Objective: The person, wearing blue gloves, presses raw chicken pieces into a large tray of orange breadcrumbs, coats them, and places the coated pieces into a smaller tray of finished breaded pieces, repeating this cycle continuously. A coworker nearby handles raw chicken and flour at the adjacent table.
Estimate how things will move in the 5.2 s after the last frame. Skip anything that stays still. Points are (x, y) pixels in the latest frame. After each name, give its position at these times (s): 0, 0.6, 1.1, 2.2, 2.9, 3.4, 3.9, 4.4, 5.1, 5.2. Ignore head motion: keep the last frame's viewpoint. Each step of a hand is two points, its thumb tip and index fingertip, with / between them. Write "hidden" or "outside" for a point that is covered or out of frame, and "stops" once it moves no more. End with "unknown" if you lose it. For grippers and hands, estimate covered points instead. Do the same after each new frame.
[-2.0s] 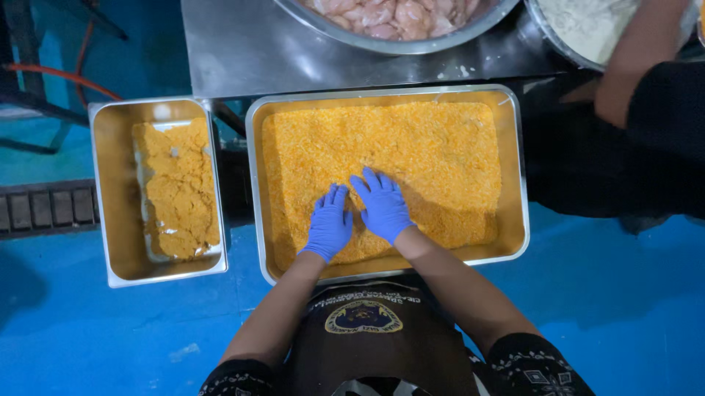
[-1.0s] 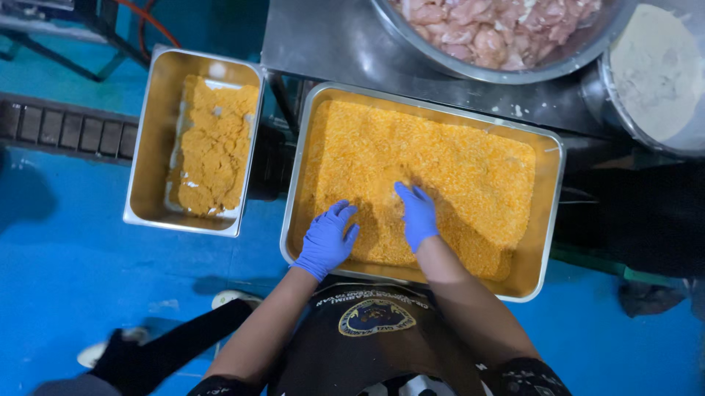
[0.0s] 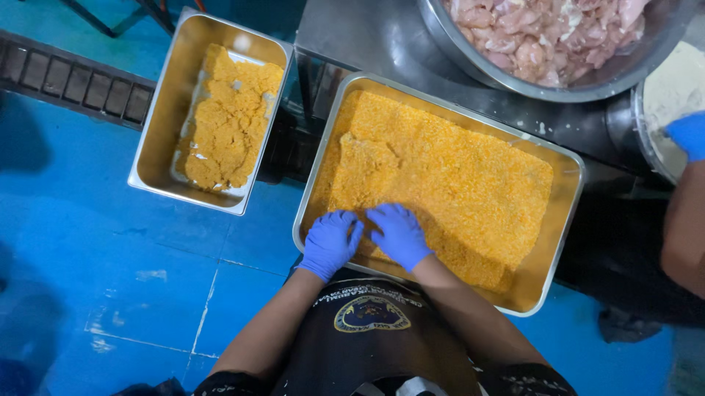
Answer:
left hand: (360, 225)/(353, 220) (375, 225)/(364, 207) (358, 182)/(349, 157) (358, 233)/(353, 228) (359, 232)/(352, 230) (359, 233)/(352, 232) (360, 233)/(353, 231) (362, 232)/(358, 217) (355, 227)/(347, 220) (355, 226)/(346, 222)
right hand: (372, 234)/(369, 215) (384, 220)/(376, 215) (383, 152)/(388, 135) (334, 189)/(345, 147) (349, 191)/(359, 148) (365, 164)/(372, 147) (386, 157)/(393, 143) (385, 216)/(371, 220) (353, 188)/(365, 149) (352, 188)/(368, 150)

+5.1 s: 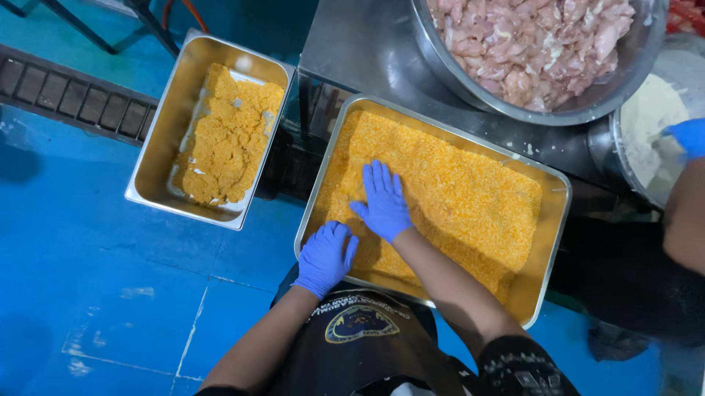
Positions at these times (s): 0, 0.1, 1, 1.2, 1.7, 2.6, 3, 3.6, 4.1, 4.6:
breaded chicken piece: (378, 176) (376, 178) (377, 174) (369, 172) (405, 184) (247, 144) (207, 181) (219, 172) (219, 172) hidden
left hand: (356, 241)/(348, 234) (356, 240)/(347, 235) (356, 238)/(347, 236) (356, 239)/(347, 236) (376, 208)/(375, 193) (196, 156)/(219, 131) (159, 176)/(185, 161) (230, 168)/(243, 172) (397, 233)/(389, 200) (422, 221)/(426, 204)
right hand: (354, 203)/(365, 165) (352, 202)/(368, 167) (363, 180)/(382, 165) (365, 183)/(375, 175) (426, 191)/(436, 173) (425, 235)/(425, 223) (431, 258)/(430, 247) (424, 246)/(430, 236) (418, 243)/(422, 244) (465, 234)/(447, 219)

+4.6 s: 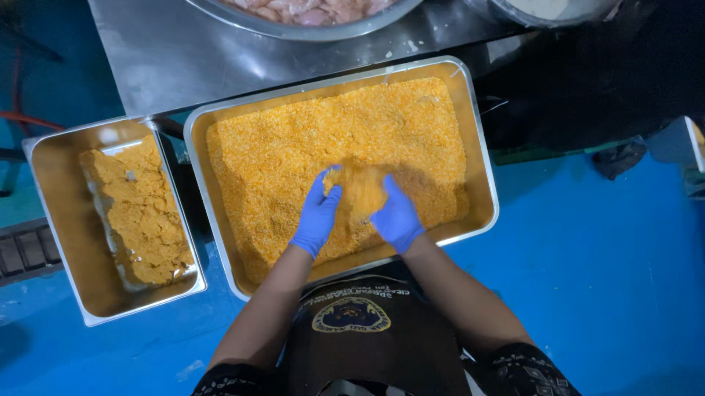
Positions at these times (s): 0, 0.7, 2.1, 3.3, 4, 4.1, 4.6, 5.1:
breaded chicken piece: (361, 189) hidden (278, 181) (322, 168) (318, 174) (309, 175) (299, 188) (296, 167)
left hand: (342, 190)/(340, 170) (312, 226)/(304, 211) (285, 238)/(269, 222) (277, 250)/(266, 248) (282, 247)/(270, 237) (280, 250)/(268, 241) (279, 252)/(273, 246) (295, 252)/(287, 251)
right hand: (388, 178)/(365, 173) (383, 166)/(378, 146) (303, 193)/(306, 166) (311, 172)/(314, 148) (308, 189)/(318, 162) (292, 179)/(308, 149) (301, 180)/(300, 159) (326, 212)/(331, 195)

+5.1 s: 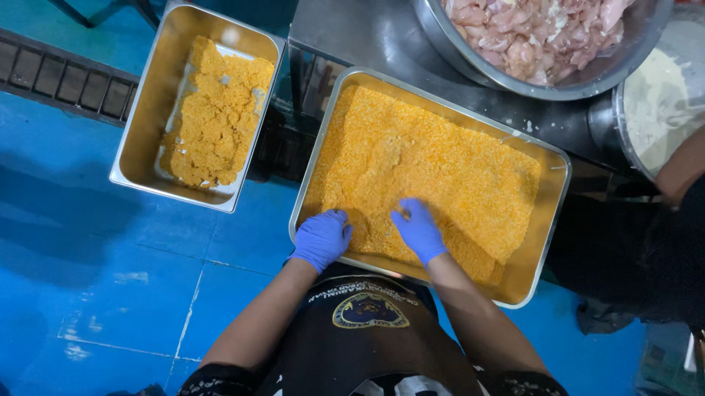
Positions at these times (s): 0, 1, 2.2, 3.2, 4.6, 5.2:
breaded chicken piece: (389, 160) (389, 168) (392, 171) (429, 180) (403, 174) (418, 171)
left hand: (350, 227)/(341, 222) (354, 224)/(349, 206) (352, 219)/(348, 211) (399, 144)/(430, 167) (363, 215)/(358, 204) (363, 198)/(363, 194)
right hand: (390, 211)/(401, 199) (356, 197)/(379, 157) (370, 203)/(373, 182) (456, 172)/(451, 155) (387, 173)/(404, 166) (442, 165)/(452, 149)

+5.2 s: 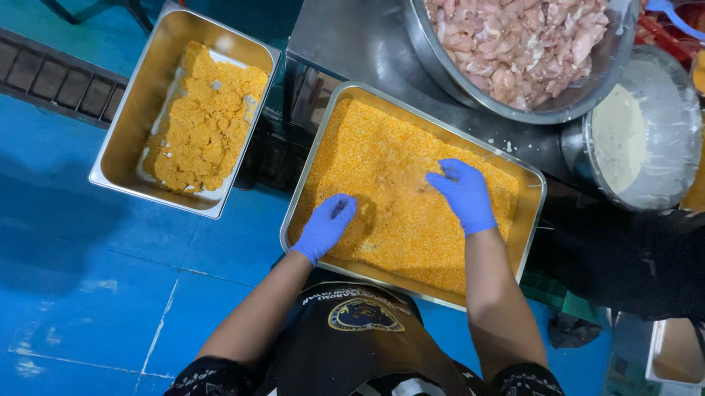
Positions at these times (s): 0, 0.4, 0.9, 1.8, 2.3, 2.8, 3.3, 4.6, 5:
breaded chicken piece: (408, 184) (394, 151) (191, 132) (205, 119) hidden hidden hidden hidden hidden
breaded chicken piece: hidden hidden hidden hidden hidden (441, 209) hidden (374, 165) (371, 167)
left hand: (354, 207)/(354, 203) (360, 218)/(356, 210) (349, 236)/(346, 227) (349, 239)/(343, 231) (380, 227)/(370, 200) (410, 226)/(415, 207) (382, 242)/(384, 233) (356, 237)/(351, 226) (355, 238)/(352, 230)
right hand: (430, 179)/(440, 164) (416, 150)/(413, 128) (199, 134)/(199, 116) (366, 194)/(370, 189) (420, 229)/(412, 230) (468, 232)/(477, 229) (496, 229)/(480, 215) (361, 224)/(373, 211) (363, 179)/(382, 153)

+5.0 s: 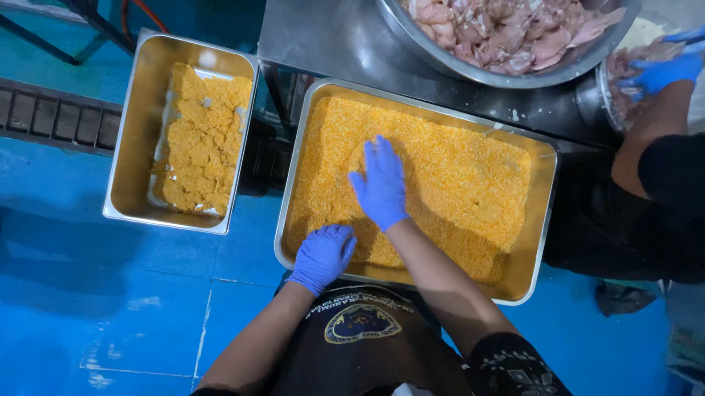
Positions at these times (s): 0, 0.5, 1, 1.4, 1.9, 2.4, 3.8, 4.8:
breaded chicken piece: (363, 163) (366, 172) (371, 174) (371, 179) (355, 193) (362, 189) (373, 184) (354, 181)
left hand: (353, 241)/(349, 233) (352, 240)/(349, 233) (351, 238)/(345, 237) (349, 238)/(347, 232) (351, 240)/(348, 235) (350, 243)/(345, 237) (341, 214)/(334, 201) (357, 238)/(357, 226)
right hand: (353, 178)/(370, 148) (332, 219)/(344, 175) (338, 214)/(348, 169) (353, 207)/(353, 181) (371, 187)/(370, 165) (336, 214)/(353, 174) (361, 190)/(384, 160) (380, 220)/(379, 219)

